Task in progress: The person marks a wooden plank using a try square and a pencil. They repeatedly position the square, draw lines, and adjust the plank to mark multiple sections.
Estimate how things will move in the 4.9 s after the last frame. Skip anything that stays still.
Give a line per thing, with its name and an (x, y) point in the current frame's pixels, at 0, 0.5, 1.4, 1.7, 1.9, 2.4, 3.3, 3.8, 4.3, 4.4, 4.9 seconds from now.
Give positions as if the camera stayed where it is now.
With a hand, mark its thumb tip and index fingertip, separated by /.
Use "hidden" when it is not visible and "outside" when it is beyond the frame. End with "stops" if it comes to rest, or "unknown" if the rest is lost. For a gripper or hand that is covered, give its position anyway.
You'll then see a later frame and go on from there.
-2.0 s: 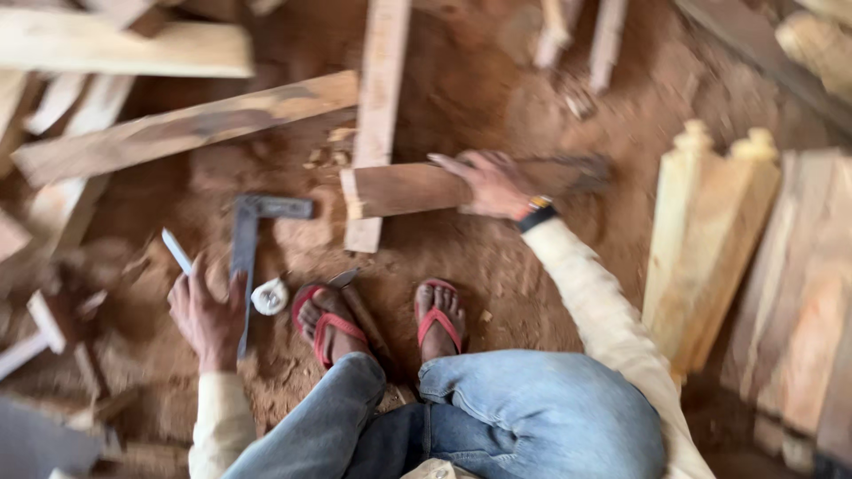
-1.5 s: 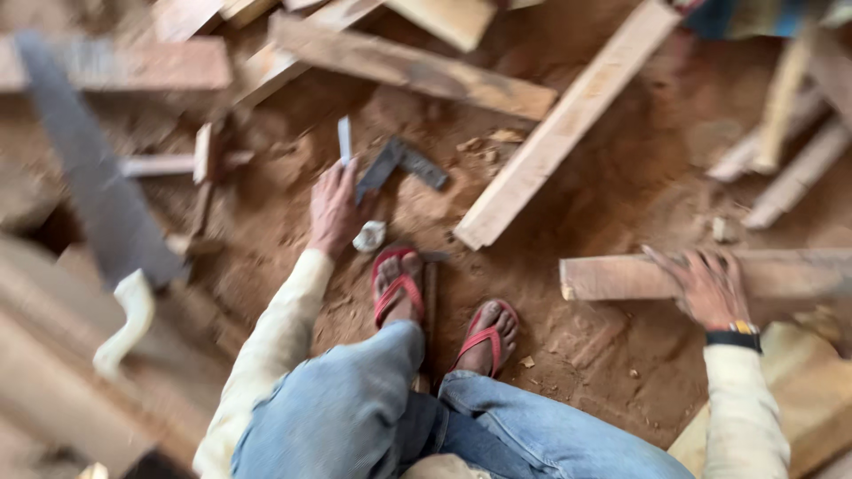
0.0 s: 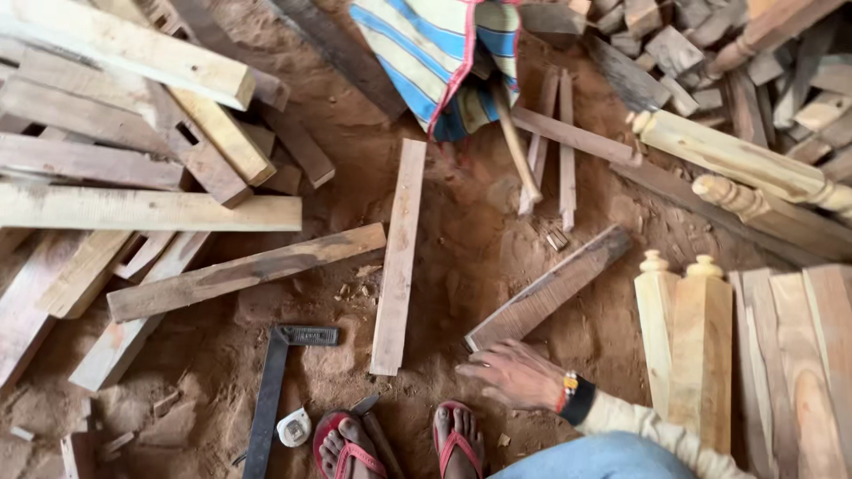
pale blue pencil: hidden hidden (406, 382) (292, 358) (244, 374) (230, 376) (350, 339) (308, 348) (334, 339) (336, 332) (358, 317)
metal try square: (273, 377) (273, 377) (273, 377) (273, 377) (275, 374) (270, 374) (391, 317) (388, 314) stops
reddish-brown plank: (50, 408) (213, 350) (602, 284) (518, 273) (498, 304) (492, 307) (485, 307) stops
left hand: (60, 333)/(42, 297) (269, 249)/(269, 218) (392, 445)/(397, 406) (327, 381)/(317, 373) (287, 392)/(264, 374) (273, 392)/(247, 384) (381, 369)/(368, 341) (336, 357)/(331, 341) (341, 344)/(335, 335) (346, 335)/(337, 330) (371, 303)/(370, 288)
right hand: (487, 394)/(461, 368) (487, 327)/(438, 307) (600, 262)/(578, 250) (498, 304)/(508, 249) (462, 333)/(441, 278) (449, 337)/(429, 283) (403, 289)/(400, 256) stops

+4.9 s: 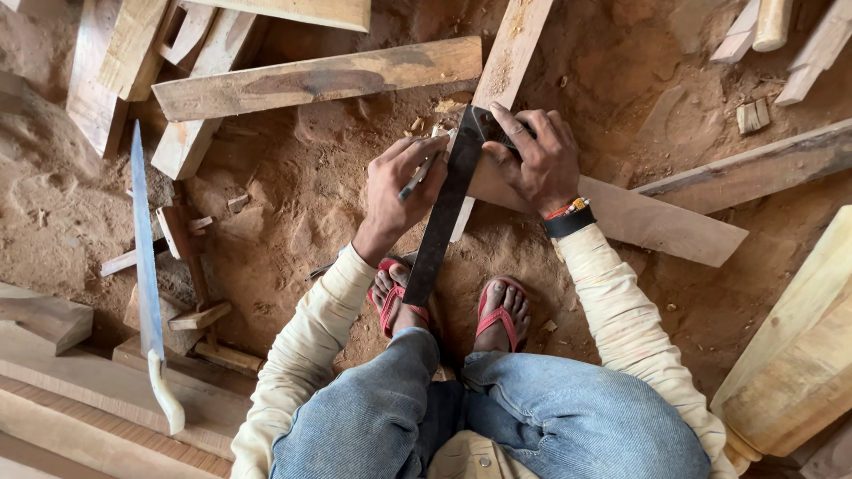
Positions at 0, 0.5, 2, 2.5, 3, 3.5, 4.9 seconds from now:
pale blue pencil: (419, 174) (417, 210) (417, 169) (419, 166) (419, 167) (420, 167) (412, 218)
metal try square: (454, 184) (454, 182) (641, 85) (497, 132) (492, 136) (492, 132) (488, 140)
reddish-brown plank: (586, 202) (586, 203) (561, 231) (573, 231) stops
left hand: (439, 161)/(442, 140) (438, 189)/(441, 175) (445, 179)/(447, 142) (443, 181)/(442, 144) (442, 182)/(443, 146) (443, 182)/(443, 146) (435, 203)/(438, 193)
right hand: (485, 143)/(497, 103) (483, 146)/(495, 104) (728, 185)/(688, 154) (475, 222)/(499, 191) (472, 225)/(492, 195) (473, 225)/(492, 194) (468, 227)/(485, 198)

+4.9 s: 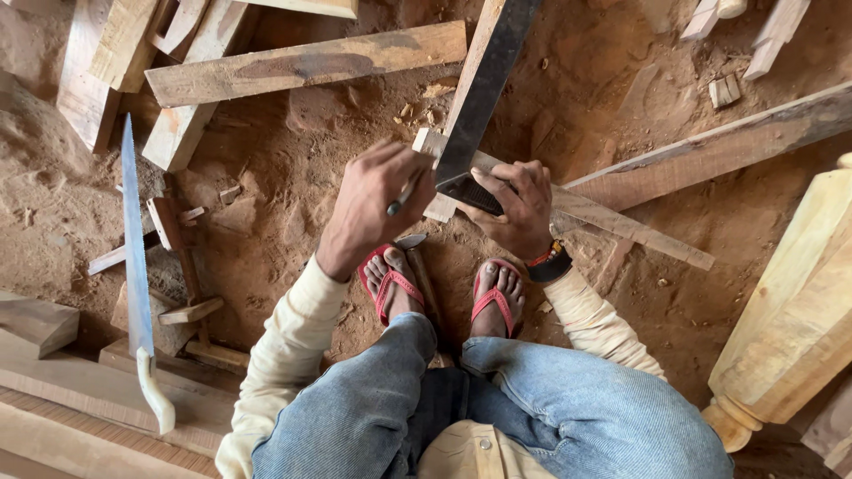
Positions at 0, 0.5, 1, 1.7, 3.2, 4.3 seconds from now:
pale blue pencil: (406, 190) (385, 188) (413, 132) (412, 139) (349, 169) (402, 205)
metal try square: (477, 109) (476, 109) (467, 113) (492, 105) (457, 122) (451, 114)
reddish-brown plank: (562, 201) (564, 202) (569, 198) (588, 158) (563, 158) (569, 160)
left hand: (427, 174)/(430, 165) (415, 169)/(419, 157) (416, 158)/(432, 127) (418, 154)/(427, 133) (373, 173)/(369, 151) (423, 185)/(421, 182)
right hand: (461, 204)/(476, 172) (458, 206)/(477, 173) (455, 211)/(471, 175) (481, 203)/(503, 162) (464, 203)/(471, 169) (458, 205)/(465, 170)

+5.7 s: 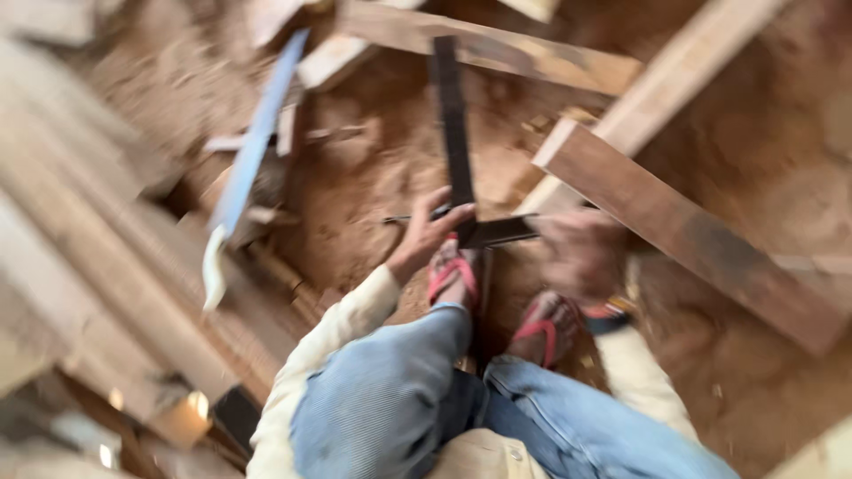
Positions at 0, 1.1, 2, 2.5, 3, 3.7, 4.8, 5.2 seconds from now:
pale blue pencil: (442, 212) (405, 147) (394, 152) (395, 142) (401, 154) (358, 157) (274, 34) (267, 39)
metal try square: (455, 160) (405, 124) (417, 135) (387, 135) stops
reddish-brown plank: (692, 233) (667, 218) (832, 303) (830, 322) outside (843, 327) (795, 310) (795, 310)
pale plank with angled end: (270, 16) (270, 16) (270, 16) (270, 16) (270, 16) hidden (287, 7) (289, 6)
left hand: (469, 209)/(464, 194) (438, 202)/(423, 159) (417, 173)/(418, 154) (418, 169)/(414, 146) (431, 173)/(417, 146) (374, 166)/(369, 149) (278, 41)/(258, 27) (272, 41)/(255, 36)
right hand: (532, 247)/(538, 221) (629, 227)/(649, 176) (837, 316)/(791, 251) (669, 327)/(652, 263) (666, 305)/(673, 237) (670, 298)/(679, 229) (677, 338)/(686, 277) (671, 341)/(683, 287)

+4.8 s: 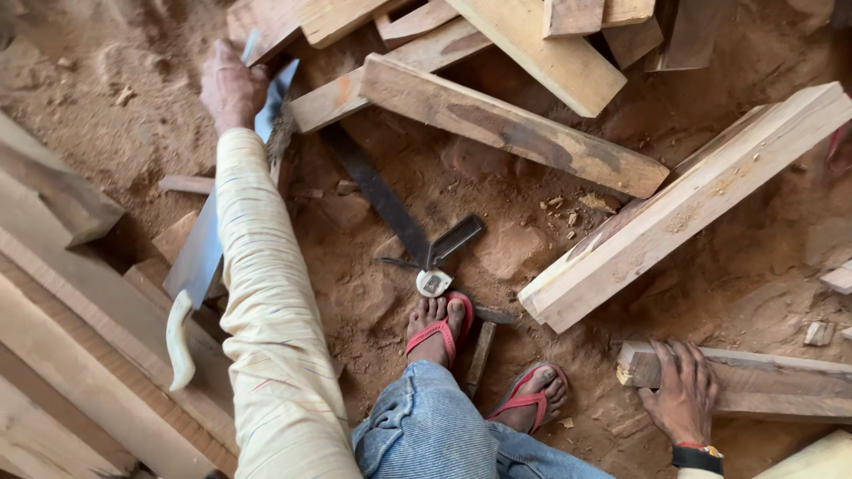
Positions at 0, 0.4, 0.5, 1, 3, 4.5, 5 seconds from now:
pale blue pencil: (250, 48) (238, 49) (238, 46) (179, 24) hidden (494, 197) (495, 195)
pale plank with angled end: (270, 20) (273, 13) (277, 5) (238, 16) (650, 357) (658, 316) (658, 317)
left hand: (255, 57)/(229, 37) (246, 52)/(222, 43) (254, 41)/(226, 50) (214, 29)/(219, 50) (473, 202)/(489, 178) (517, 208)/(519, 199) (519, 206)/(520, 195)
right hand: (642, 392)/(657, 341) (636, 395)/(653, 348) (635, 397)/(651, 351) (637, 390)/(651, 342) (706, 416)/(722, 402) (618, 318)/(679, 283) (611, 324)/(683, 275)

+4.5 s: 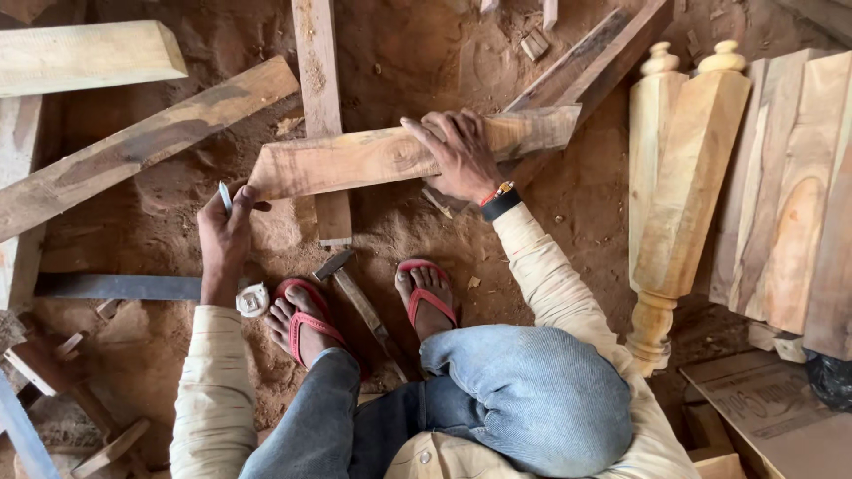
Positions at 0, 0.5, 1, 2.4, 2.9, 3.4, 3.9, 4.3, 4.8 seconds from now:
pale blue pencil: (225, 198) (224, 196) (229, 186) (288, 280) (374, 305) (295, 295) (271, 279) (249, 277) (255, 284)
metal try square: (153, 287) (153, 287) (153, 287) (179, 297) (329, 179) (315, 158) stops
pale plank with angled end: (413, 152) (411, 153) (435, 153) (435, 166) stops
left hand: (248, 188)/(254, 180) (248, 185)/(251, 176) (255, 182)/(255, 160) (288, 280)/(269, 273) (357, 290)/(363, 261) (317, 282)/(285, 249) (280, 268)/(279, 255) (261, 266)/(273, 253) (261, 270)/(278, 256)
right hand: (425, 180)/(404, 115) (410, 189)/(408, 108) (453, 162)/(431, 125) (356, 272)/(336, 232) (375, 266)/(367, 222) (370, 234)/(360, 199) (383, 229)/(356, 201) stops

